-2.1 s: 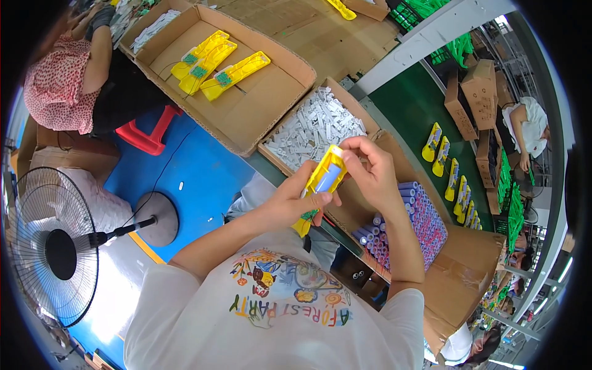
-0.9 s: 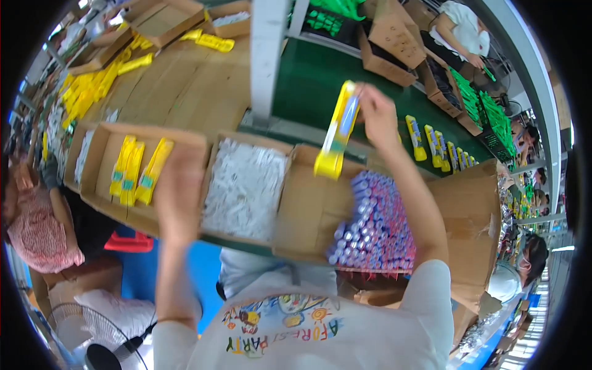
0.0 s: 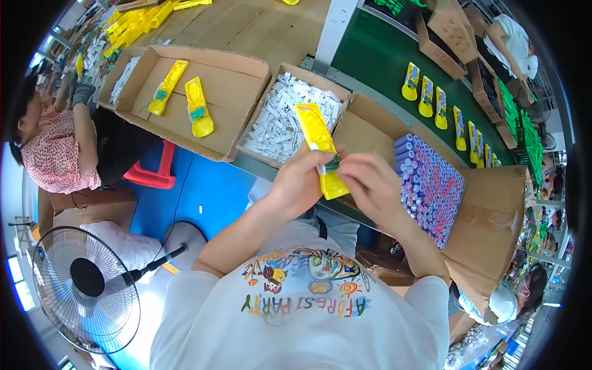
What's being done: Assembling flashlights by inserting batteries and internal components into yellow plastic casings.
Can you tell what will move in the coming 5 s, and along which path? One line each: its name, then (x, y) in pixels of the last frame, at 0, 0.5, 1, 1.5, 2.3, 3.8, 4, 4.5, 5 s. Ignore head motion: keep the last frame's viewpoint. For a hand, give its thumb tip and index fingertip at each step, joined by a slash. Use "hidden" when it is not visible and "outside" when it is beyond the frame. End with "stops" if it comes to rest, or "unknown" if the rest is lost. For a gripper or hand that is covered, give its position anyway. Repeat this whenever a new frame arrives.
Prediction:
yellow flashlight casing: (321, 151) (326, 167) (332, 177) (342, 194) (349, 175) (301, 173) (410, 60) (408, 84) (408, 84)
yellow flashlight casing: (198, 106) (198, 106) (198, 106) (198, 106) (198, 106) (198, 106) (192, 113) (279, 120) (317, 158)
purple cylindrical battery: hidden hidden hidden hidden (357, 175) (307, 160) (419, 52) (411, 78) (411, 78)
left hand: (331, 156)/(332, 138) (323, 178)/(330, 154) (334, 192)/(338, 166) (342, 210)/(352, 184) (350, 194)/(350, 170) (302, 177)/(307, 152) (182, 100)/(165, 97) (294, 127)/(287, 108) (321, 170)/(319, 142)
right hand: (345, 179)/(341, 174) (333, 182)/(337, 174) (385, 208)/(388, 191) (389, 195)/(377, 190) (357, 182)/(362, 186) (318, 123)/(311, 117) (428, 42)/(422, 38) (334, 146)/(322, 128) (325, 184)/(331, 181)

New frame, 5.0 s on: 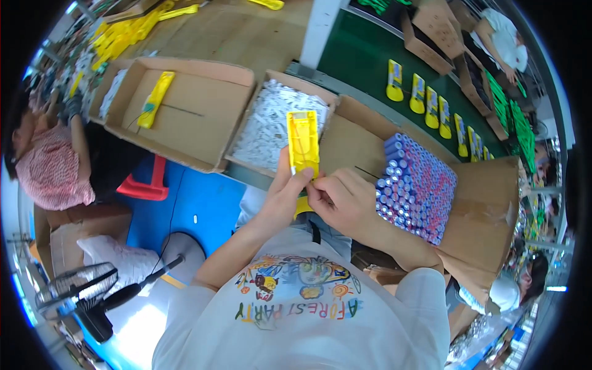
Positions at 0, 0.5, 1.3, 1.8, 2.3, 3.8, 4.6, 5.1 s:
yellow flashlight casing: (303, 161) (328, 180) (247, 162) (260, 171) (271, 162) (383, 84) stops
yellow flashlight casing: hidden hidden hidden (145, 107) (145, 107) (292, 165) (329, 178) (284, 175)
purple cylindrical battery: hidden (372, 141) (233, 145) (249, 157) (266, 153) (378, 78) stops
purple cylindrical battery: hidden hidden hidden hidden hidden hidden (377, 132) (301, 154)
left hand: (308, 173)/(305, 145) (323, 196)/(331, 169) (247, 164)/(246, 149) (261, 179)/(259, 152) (271, 172)/(270, 152) (299, 174)/(298, 144) (333, 192)/(335, 163) (282, 184)/(291, 152)
right hand: (313, 186)/(318, 183) (378, 164)/(379, 154) (275, 139)/(269, 136) (278, 123)/(278, 123) (275, 127)/(277, 117) (306, 177)/(306, 174) (375, 158)/(379, 150) (304, 168)/(286, 158)

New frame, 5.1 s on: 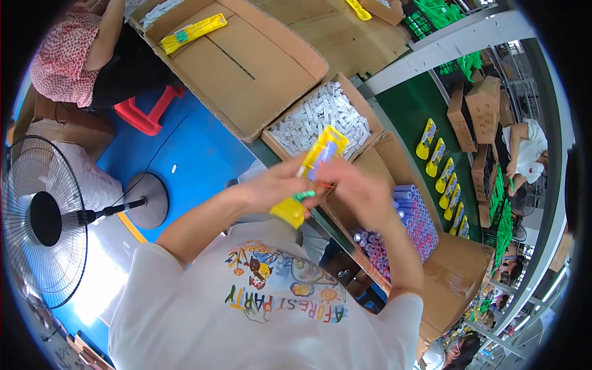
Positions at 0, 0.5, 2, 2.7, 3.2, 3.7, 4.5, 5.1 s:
yellow flashlight casing: (192, 32) (192, 32) (336, 108) (345, 181) (348, 195) (349, 183) (294, 159) (312, 172)
yellow flashlight casing: (310, 176) (287, 159) (430, 142) stops
purple cylindrical battery: (322, 161) (296, 142) (434, 138) stops
purple cylindrical battery: hidden hidden (396, 202) (396, 202) (386, 196) (358, 187) (298, 141) (320, 160)
left hand: (315, 187)/(332, 161) (289, 169)/(299, 139) (350, 133)/(344, 109) (342, 188)/(353, 161) (344, 209)/(357, 183) (347, 202)/(352, 164) (297, 159)/(301, 139) (323, 173)/(322, 155)
right hand: (339, 182)/(330, 166) (324, 130)/(325, 123) (438, 110)/(441, 103) (345, 205)/(351, 203) (387, 198)/(384, 189) (355, 200)/(361, 197) (337, 129)/(341, 124) (342, 134)/(343, 123)

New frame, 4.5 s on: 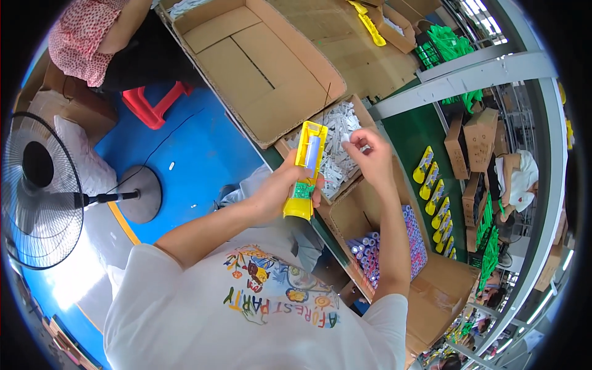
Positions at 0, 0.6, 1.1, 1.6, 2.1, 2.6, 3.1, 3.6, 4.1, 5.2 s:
yellow flashlight casing: (305, 170) (321, 185) (330, 188) (344, 193) (339, 197) (308, 168) (303, 174) (306, 175) (315, 184) (327, 191)
purple cylindrical battery: (312, 154) (329, 175) (336, 182) (350, 191) (347, 184) (311, 149) (309, 156) (313, 157) (325, 168) (334, 186)
small white plastic piece: (346, 139) (354, 143) (351, 160) hidden hidden hidden hidden hidden hidden hidden
small white plastic piece: hidden hidden hidden hidden hidden hidden hidden hidden (364, 161) (349, 165)
left hand: (309, 171)/(313, 152) (331, 187)/(330, 170) (334, 196)/(339, 179) (342, 206)/(347, 191) (344, 196)/(348, 189) (306, 158)/(311, 151) (310, 167)/(315, 158) (314, 168)/(318, 155) (324, 181)/(328, 169) (330, 199)/(334, 183)
right hand: (345, 147)/(349, 143) (352, 152)/(353, 142) (356, 155)/(364, 159) (367, 158)/(353, 159) (380, 175)/(367, 182) (344, 180)/(342, 173) (348, 177)/(345, 169) (347, 176)/(343, 168) (359, 171)/(361, 159) (362, 168)/(365, 167)

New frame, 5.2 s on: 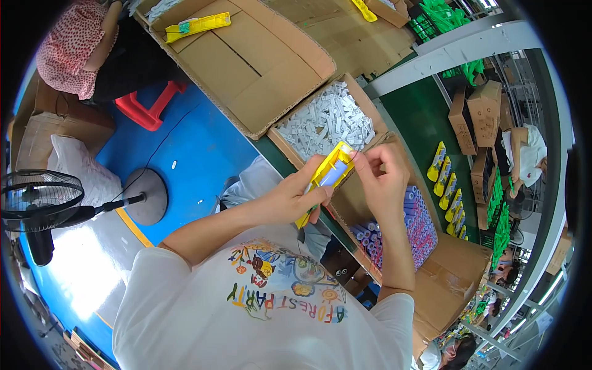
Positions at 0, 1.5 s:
yellow flashlight casing: (326, 181) (452, 164)
yellow flashlight casing: (197, 26) (377, 200)
purple cylindrical battery: (333, 175) (457, 161)
left hand: (330, 190)/(334, 171) (352, 200)/(364, 172)
right hand: (362, 153)/(366, 152) (356, 209)/(364, 209)

